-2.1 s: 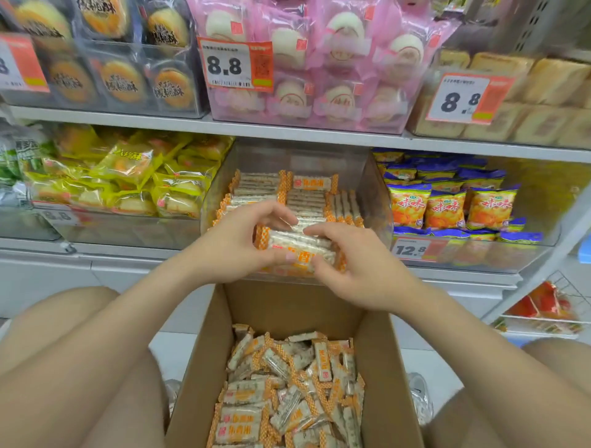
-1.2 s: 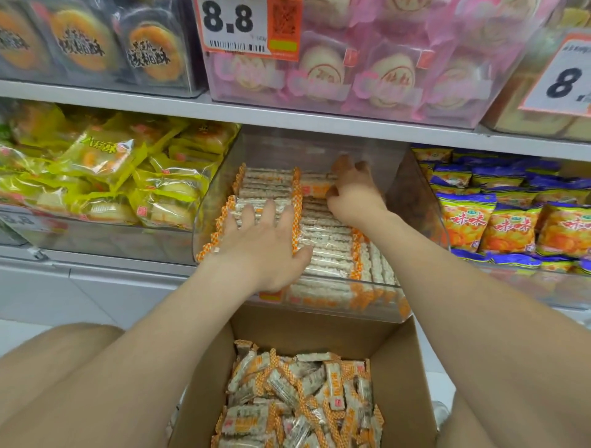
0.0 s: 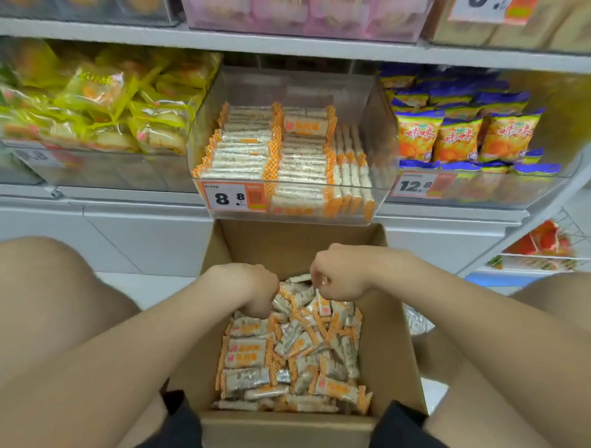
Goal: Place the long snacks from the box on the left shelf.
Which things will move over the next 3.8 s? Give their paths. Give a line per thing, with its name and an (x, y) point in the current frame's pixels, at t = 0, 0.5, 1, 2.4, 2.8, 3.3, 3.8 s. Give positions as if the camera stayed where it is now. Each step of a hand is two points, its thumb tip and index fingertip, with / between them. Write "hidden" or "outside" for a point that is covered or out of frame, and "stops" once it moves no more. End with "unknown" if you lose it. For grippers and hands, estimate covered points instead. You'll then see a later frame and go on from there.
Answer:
bunch of orange-and-white snack bars: hidden hidden hidden (305, 158) (307, 138) stops
left hand: (262, 304)/(258, 303) (237, 339)/(250, 334) (232, 356)/(242, 353) (286, 154)/(281, 125) (286, 166)/(281, 144) (278, 167)/(276, 144) (277, 159)/(277, 150)
right hand: (324, 285)/(331, 290) (307, 324)/(308, 328) (316, 347)/(291, 330) (316, 166)/(312, 139) (325, 143)/(328, 112) (322, 134)/(319, 130) (303, 125)/(307, 126)

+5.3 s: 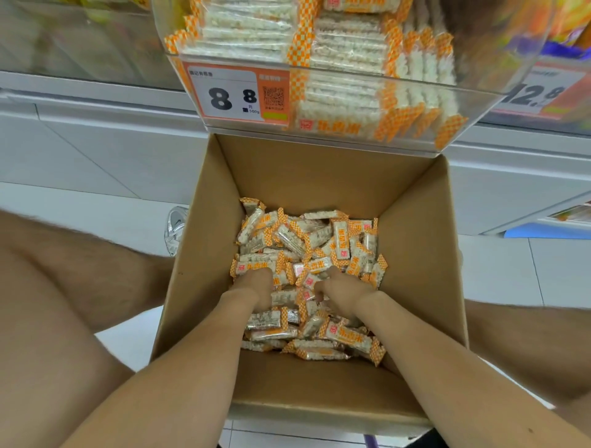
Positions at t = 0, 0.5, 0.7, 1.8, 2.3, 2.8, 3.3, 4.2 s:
bunch of orange-and-white snack bars: hidden (328, 236) (320, 235) (366, 20) (338, 17) (347, 8) (360, 4) (360, 4)
left hand: (261, 296)/(268, 289) (299, 257)/(305, 250) (297, 258)/(302, 211) (324, 36)/outside (318, 43)/outside (318, 35)/(294, 1) (303, 287)/(294, 286) (294, 315)/(312, 313)
right hand: (336, 300)/(326, 299) (350, 253)/(339, 231) (351, 233)/(348, 227) (394, 25)/outside (365, 1)/outside outside (355, 281)/(355, 291) (328, 339)/(326, 328)

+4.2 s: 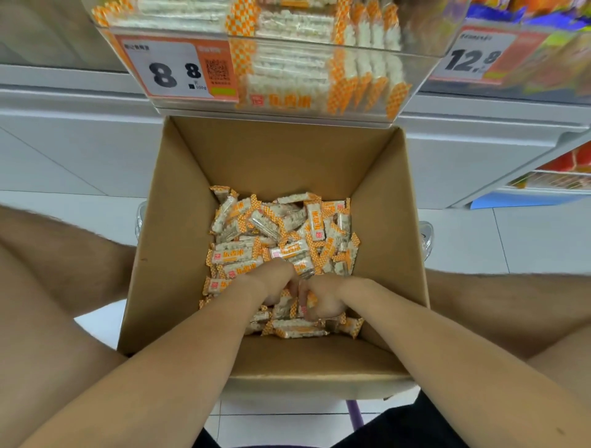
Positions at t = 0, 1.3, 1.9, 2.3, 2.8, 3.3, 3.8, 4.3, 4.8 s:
bunch of orange-and-white snack bars: (300, 297) (308, 119) (308, 47) outside (297, 11) (296, 11) (306, 11) stops
left hand: (271, 298)/(289, 294) (240, 113)/(282, 74) (301, 69)/outside outside (244, 5)/outside (245, 8)/outside (279, 100)/(264, 115) (235, 241)/(246, 236) (222, 267)/(240, 254)
right hand: (305, 316)/(303, 307) (342, 140)/(361, 103) (322, 8)/outside outside (302, 4)/outside outside (324, 40)/(304, 54) (335, 224)/(330, 232) (317, 244)/(309, 228)

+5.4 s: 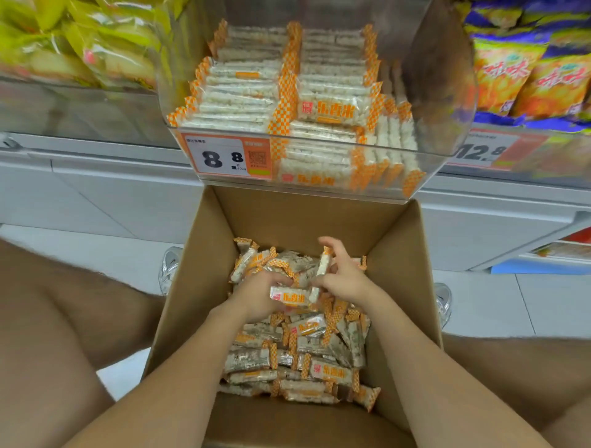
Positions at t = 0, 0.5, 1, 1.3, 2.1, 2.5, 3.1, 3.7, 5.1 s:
bunch of orange-and-white snack bars: (300, 290) (318, 250) (337, 149) (348, 90) (320, 123) (324, 121) stops
left hand: (285, 307)/(291, 285) (311, 257)/(314, 238) (320, 124)/(337, 94) (304, 87)/(291, 56) (300, 119)/(298, 84) (288, 119)/(275, 93) (270, 331)/(265, 339) (249, 339)/(261, 327) (305, 234)/(317, 197)
right hand: (312, 285)/(317, 245) (317, 239)/(344, 241) (363, 160)/(357, 101) (377, 95)/(367, 46) (348, 115)/(354, 89) (347, 115)/(374, 79) (332, 324)/(335, 331) (328, 332)/(303, 311) (317, 244)/(320, 210)

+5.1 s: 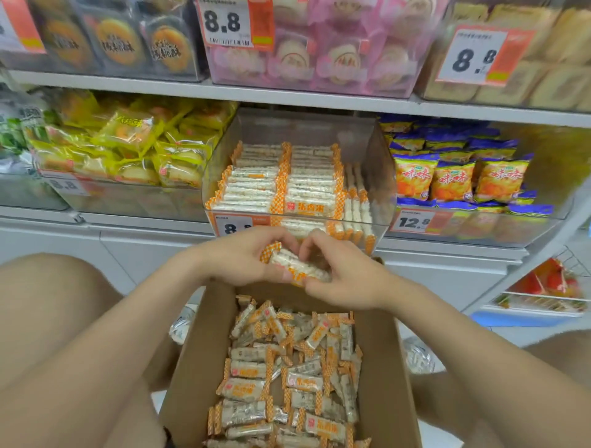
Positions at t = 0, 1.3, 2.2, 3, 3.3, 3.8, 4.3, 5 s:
bunch of orange-and-white snack bars: (297, 265) (309, 220) stops
bunch of orange-and-white snack bars: hidden hidden hidden (289, 368) (287, 363) (296, 318) (325, 229) (349, 152)
left hand: (293, 276)/(301, 253) (279, 246)/(290, 203) (251, 370)/(259, 376) (241, 393)/(248, 389) (267, 383)/(272, 369) (296, 328)/(298, 313) (315, 222)/(317, 195) (320, 201)/(305, 175)
right hand: (301, 282)/(303, 261) (319, 210)/(336, 197) (318, 362)/(313, 371) (309, 382)/(294, 368) (309, 357)/(297, 352) (310, 328)/(303, 318) (346, 247)/(343, 225) (358, 166)/(352, 163)

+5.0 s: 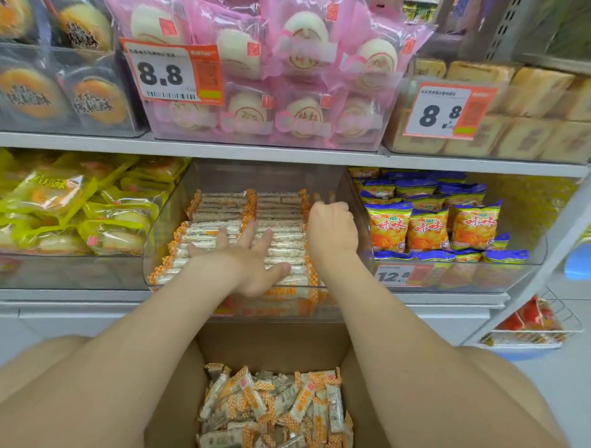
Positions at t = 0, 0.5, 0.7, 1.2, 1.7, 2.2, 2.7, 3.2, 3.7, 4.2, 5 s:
bunch of orange-and-white snack bars: (319, 201) (317, 204) (318, 206) (318, 202) (321, 217) (321, 217) (321, 217) (321, 217) (321, 217) (321, 217) hidden
bunch of orange-and-white snack bars: hidden hidden hidden hidden hidden hidden hidden (284, 395) (274, 398) (278, 376) (365, 208)
left hand: (289, 262)/(271, 230) (285, 263)/(272, 231) (282, 258)/(281, 236) (287, 256)/(279, 235) (276, 295)/(269, 296) (250, 430)/(252, 430) (247, 415)/(272, 376) (227, 423)/(239, 385) (251, 401)/(256, 398) (268, 372)/(272, 353) (331, 231)/(333, 229)
right hand: (328, 218)/(322, 213) (317, 221)/(317, 220) (308, 220)/(318, 216) (299, 222)/(314, 211) (300, 310)/(300, 321) (331, 413)/(331, 426) (300, 427)/(294, 408) (287, 401)/(290, 408) (293, 416)/(292, 390) (292, 409)/(293, 372) (364, 230)/(377, 210)

